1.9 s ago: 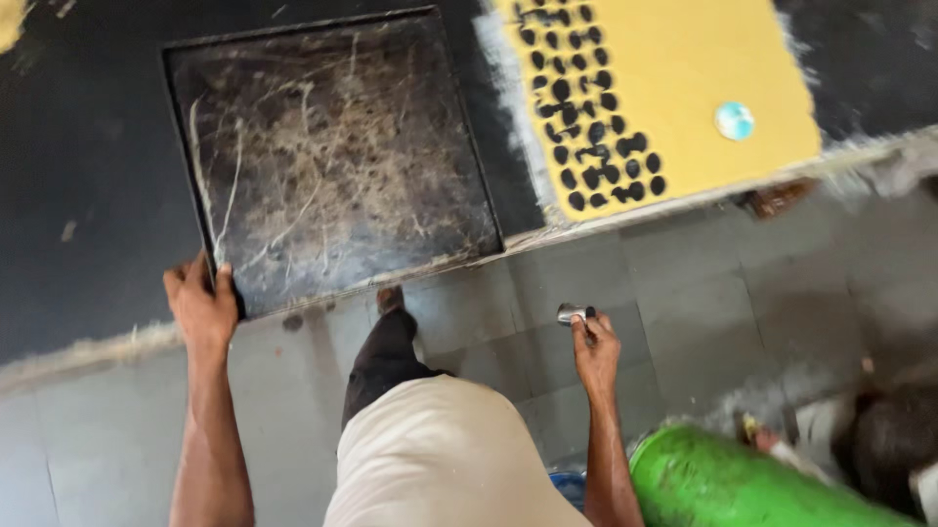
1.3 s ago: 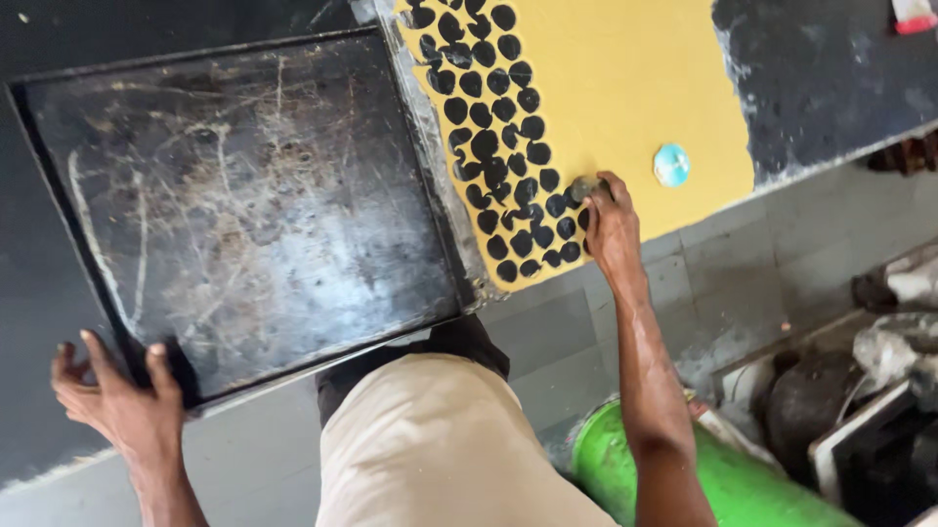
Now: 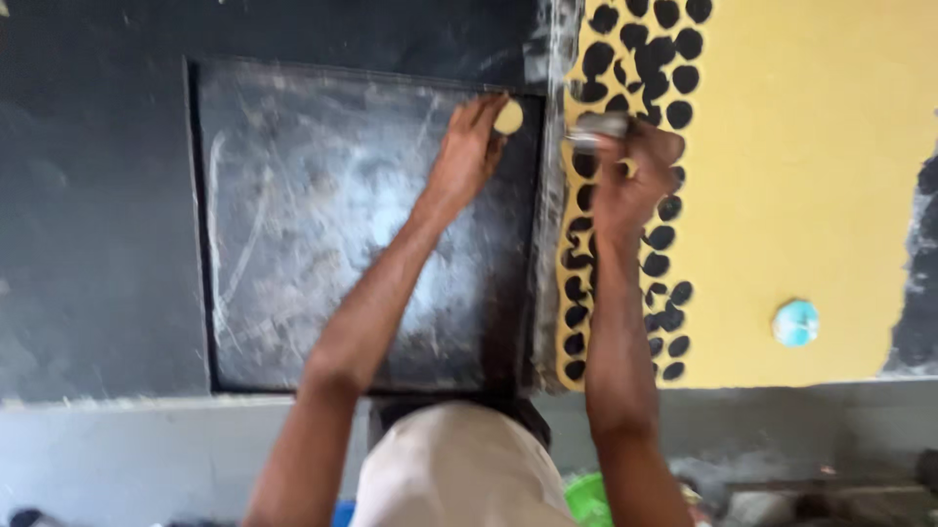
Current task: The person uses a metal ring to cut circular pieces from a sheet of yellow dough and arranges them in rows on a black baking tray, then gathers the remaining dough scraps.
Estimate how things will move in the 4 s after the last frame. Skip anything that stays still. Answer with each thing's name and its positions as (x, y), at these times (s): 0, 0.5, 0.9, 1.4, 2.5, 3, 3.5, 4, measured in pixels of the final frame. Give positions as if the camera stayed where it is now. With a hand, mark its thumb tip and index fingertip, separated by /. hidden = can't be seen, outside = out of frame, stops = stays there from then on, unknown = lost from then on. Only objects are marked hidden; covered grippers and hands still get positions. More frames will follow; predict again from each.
metal ring cutter: (598, 133) (713, 281) (686, 259) (552, 156) (678, 224) (640, 149) (681, 189) (633, 194)
yellow dough disc: (507, 116) (545, 126) (518, 98) stops
yellow dough disc: hidden hidden hidden hidden hidden (506, 155) (462, 142) (462, 142)
left hand: (495, 130)/(503, 85) (527, 137)/(527, 98) (525, 134)/(516, 88) (488, 145)/(504, 110) (482, 172)/(486, 144) (499, 188)/(509, 148) (500, 252)/(475, 235) (464, 228)/(455, 223)
right hand: (595, 124)/(603, 125) (714, 300)/(714, 288) (680, 262)/(677, 259) (522, 143)/(547, 148) (679, 226)/(696, 217) (638, 160)/(638, 153) (692, 218)/(684, 207) (630, 191)/(646, 184)

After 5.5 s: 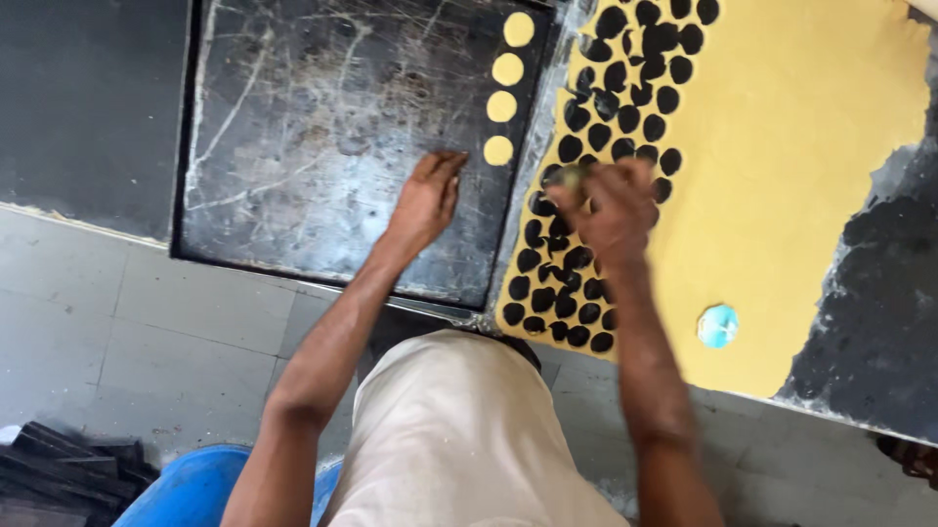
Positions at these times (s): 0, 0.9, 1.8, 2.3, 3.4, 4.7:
metal ring cutter: (569, 181) (681, 126) (595, 181) (687, 103) (591, 222) (520, 32)
left hand: (454, 180)/(464, 156) (446, 201)/(445, 169) (458, 234)/(466, 198) (419, 234)/(417, 206) (433, 286)/(447, 247) (451, 46)/outside
right hand: (547, 189)/(573, 176) (685, 131)/(680, 127) (599, 201)/(605, 194) (694, 103)/(684, 103) (597, 225)/(597, 217) (510, 41)/(519, 42)

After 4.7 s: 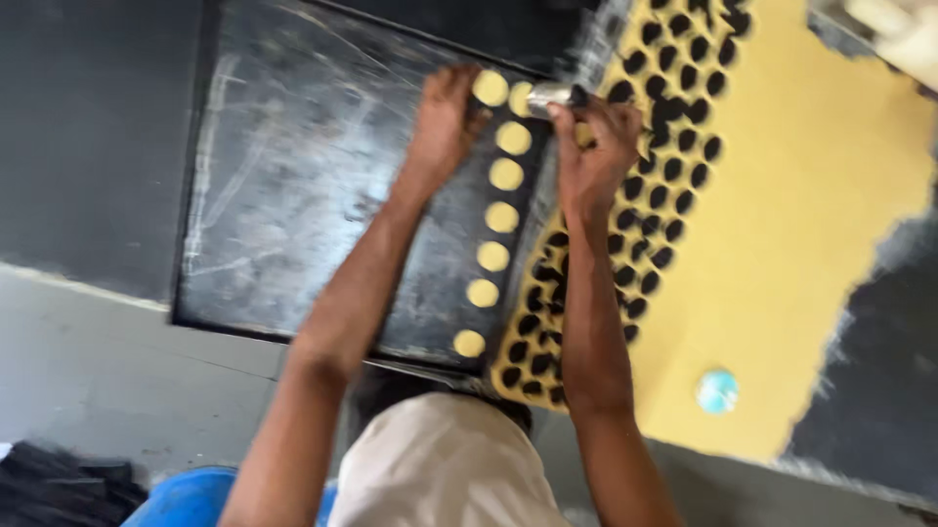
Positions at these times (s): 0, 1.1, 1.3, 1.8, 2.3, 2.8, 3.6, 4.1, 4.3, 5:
metal ring cutter: (553, 100) (577, 113) (510, 92) (766, 88) (745, 74) (510, 136) (760, 42) (529, 167) (502, 166) (649, 96)
yellow dough disc: (490, 88) (501, 65) stops
yellow dough disc: hidden hidden hidden hidden hidden (453, 150) (490, 140) stops
yellow dough disc: hidden hidden hidden hidden hidden hidden hidden hidden (465, 180) (494, 184)
left hand: (481, 106)/(473, 59) (463, 105)/(476, 73) (469, 122)/(480, 80) (486, 122)/(482, 78) (451, 140)/(448, 114) (441, 156)/(442, 116) (452, 177)/(450, 153) (440, 184)/(446, 153) (448, 188)/(453, 153) (465, 204)/(458, 177)
right hand: (544, 107)/(551, 107) (558, 113)/(592, 117) (505, 101)/(523, 109) (787, 87)/(769, 95) (751, 66)/(768, 63) (508, 122)/(522, 139) (772, 24)/(767, 26) (505, 168)/(531, 157) (504, 159)/(517, 163) (849, 31)/(840, 33)

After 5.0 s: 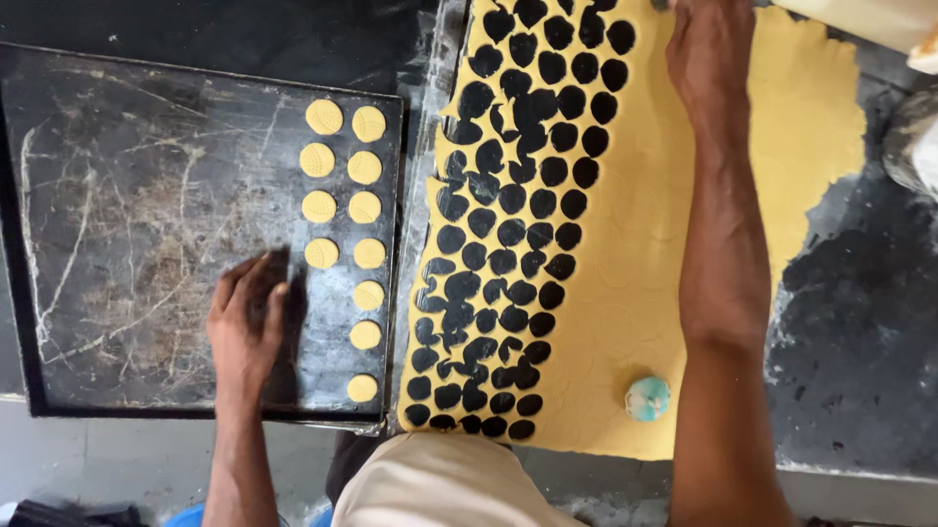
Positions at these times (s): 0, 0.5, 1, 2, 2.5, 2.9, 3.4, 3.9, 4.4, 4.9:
metal ring cutter: (476, 125) (584, 50) (324, 264) (432, 217) (485, 194) (370, 318) (435, 446) (594, 405) (557, 390) (543, 420)
yellow dough disc: hidden hidden (303, 281) (340, 298) stops
yellow dough disc: hidden hidden hidden hidden hidden (320, 327) (343, 323) (338, 329) (332, 335) (326, 341)
left hand: (282, 286)/(267, 258) (266, 322)/(256, 300) (285, 292)/(279, 257) (329, 295)/(325, 274) (291, 284)/(297, 260) (311, 332)/(319, 297) (342, 343)/(341, 309) (352, 363)/(339, 308) (322, 371)/(326, 343) (445, 407)/(467, 393)
right hand: (688, 11)/(679, 15) (595, 37)/(598, 39) (320, 270)/(340, 254) unknown

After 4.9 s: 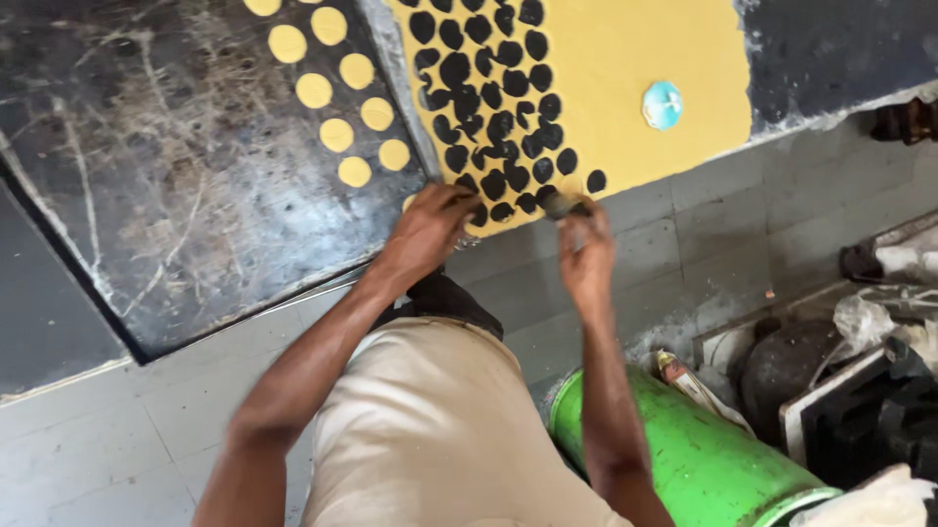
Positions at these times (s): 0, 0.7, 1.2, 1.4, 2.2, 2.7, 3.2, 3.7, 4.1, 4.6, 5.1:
metal ring cutter: (561, 206) (570, 165) (401, 209) (498, 202) (534, 147) (188, 17) (468, 140) (549, 133) (324, 106) (387, 144) (566, 118)
yellow dough disc: hidden hidden hidden hidden hidden hidden outside (145, 17) stops
yellow dough disc: hidden hidden hidden hidden hidden hidden hidden hidden hidden (223, 85) (167, 71)
left hand: (463, 221)/(477, 197) (288, 249)/(289, 228) (329, 274)/(327, 232) (350, 269)/(346, 231) (262, 241)/(253, 214) (169, 60)/(139, 13) (168, 19)/outside (140, 73)/(129, 49) (170, 115)/(155, 72) (227, 100)/(199, 56) (175, 105)/(149, 63)
right hand: (562, 219)/(558, 215) (568, 163)/(577, 154) (398, 212)/(410, 211) (513, 210)/(517, 213) (534, 138)/(542, 126) (184, 22)/(222, 14) (469, 152)/(466, 151) (549, 134)/(550, 126) (321, 114)/(347, 96) (389, 144)/(401, 144) (573, 137)/(566, 132)

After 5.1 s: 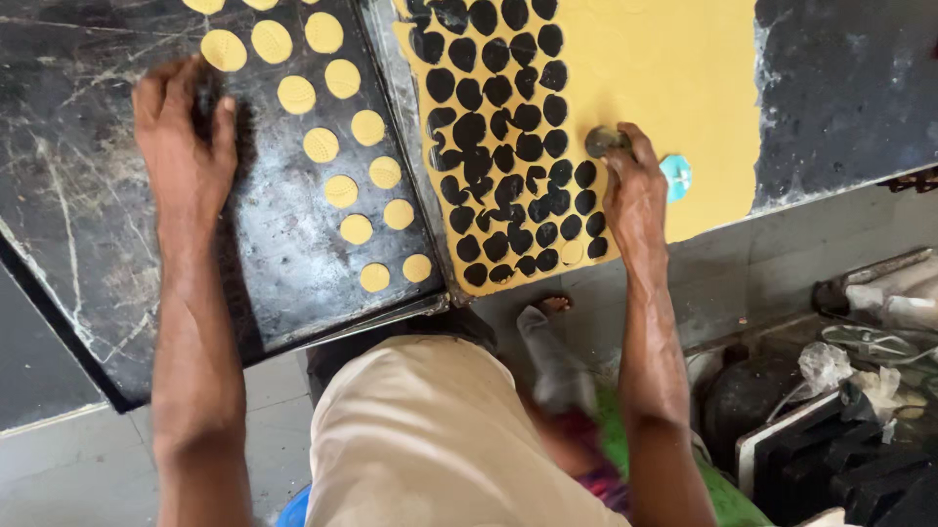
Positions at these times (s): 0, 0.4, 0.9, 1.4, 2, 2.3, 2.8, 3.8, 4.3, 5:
metal ring cutter: (602, 142) (554, 130) (291, 129) (598, 120) (375, 166) (352, 160) (584, 116) (368, 163) (583, 43) (279, 238)
yellow dough disc: hidden hidden (207, 145) (207, 123) stops
yellow dough disc: hidden hidden hidden hidden hidden (275, 187) (241, 186) (224, 160) stops
yellow dough disc: hidden hidden hidden hidden hidden hidden hidden (269, 209) (244, 202) (244, 202)
left hand: (220, 112)/(198, 70) (164, 176)/(149, 150) (233, 174)/(197, 124) (226, 138)/(190, 99) (220, 207)/(214, 174) (274, 214)/(254, 171) (259, 209)/(226, 174) (275, 232)/(261, 192) (241, 217)/(213, 187) (281, 267)/(271, 231)
right hand: (607, 161)/(600, 156) (553, 130)/(566, 124) (273, 129)/(305, 136) (603, 141)/(587, 135) (360, 180)/(392, 162) (336, 160)/(361, 162) (596, 133)/(581, 126) (366, 174)/(384, 168) (590, 57)/(576, 59) (292, 247)/(311, 225)

